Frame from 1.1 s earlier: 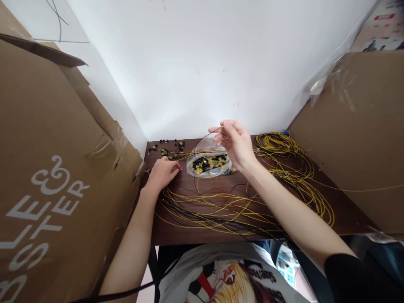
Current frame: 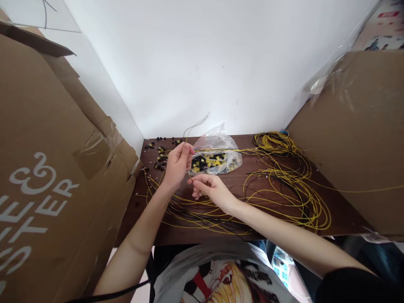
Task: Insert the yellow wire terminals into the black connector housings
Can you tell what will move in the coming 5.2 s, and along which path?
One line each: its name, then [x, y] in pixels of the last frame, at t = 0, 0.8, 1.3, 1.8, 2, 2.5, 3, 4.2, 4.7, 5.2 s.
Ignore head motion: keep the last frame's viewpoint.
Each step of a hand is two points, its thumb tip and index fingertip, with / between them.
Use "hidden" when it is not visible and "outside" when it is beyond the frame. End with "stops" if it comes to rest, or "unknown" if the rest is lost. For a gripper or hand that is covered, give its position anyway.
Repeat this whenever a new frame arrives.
yellow and black wire pair: [189, 162] [187, 169] [206, 176] [179, 154] [195, 162] [204, 178] [173, 151] [188, 151] [149, 136] [178, 151]
left hand: [191, 144]/[193, 155] [188, 157]/[177, 173] [206, 173]/[204, 181] [180, 146]/[177, 161] [196, 158]/[196, 162] [205, 179]/[206, 182] [173, 147]/[174, 151] [191, 152]/[188, 156] [164, 131]/[163, 137] [187, 151]/[187, 153]
right hand: [192, 182]/[188, 184] [198, 181]/[195, 186] [202, 183]/[199, 189] [204, 180]/[200, 183] [204, 181]/[200, 184] [205, 181]/[201, 187] [206, 179]/[201, 184] [207, 179]/[204, 183] [206, 180]/[201, 180] [235, 149]/[225, 157]

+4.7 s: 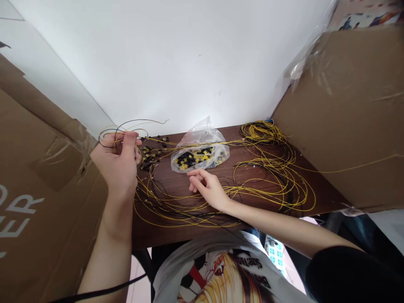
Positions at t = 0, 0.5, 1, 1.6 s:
yellow and black wire pair: [120, 138] [156, 152] [178, 167] [174, 165]
left hand: [136, 131]/[137, 138] [165, 150]/[167, 152] [184, 167]/[185, 167] [178, 171]/[180, 169]
right hand: [191, 178]/[187, 178] [215, 143]/[206, 153] [205, 162]/[208, 157] [224, 148]/[221, 149]

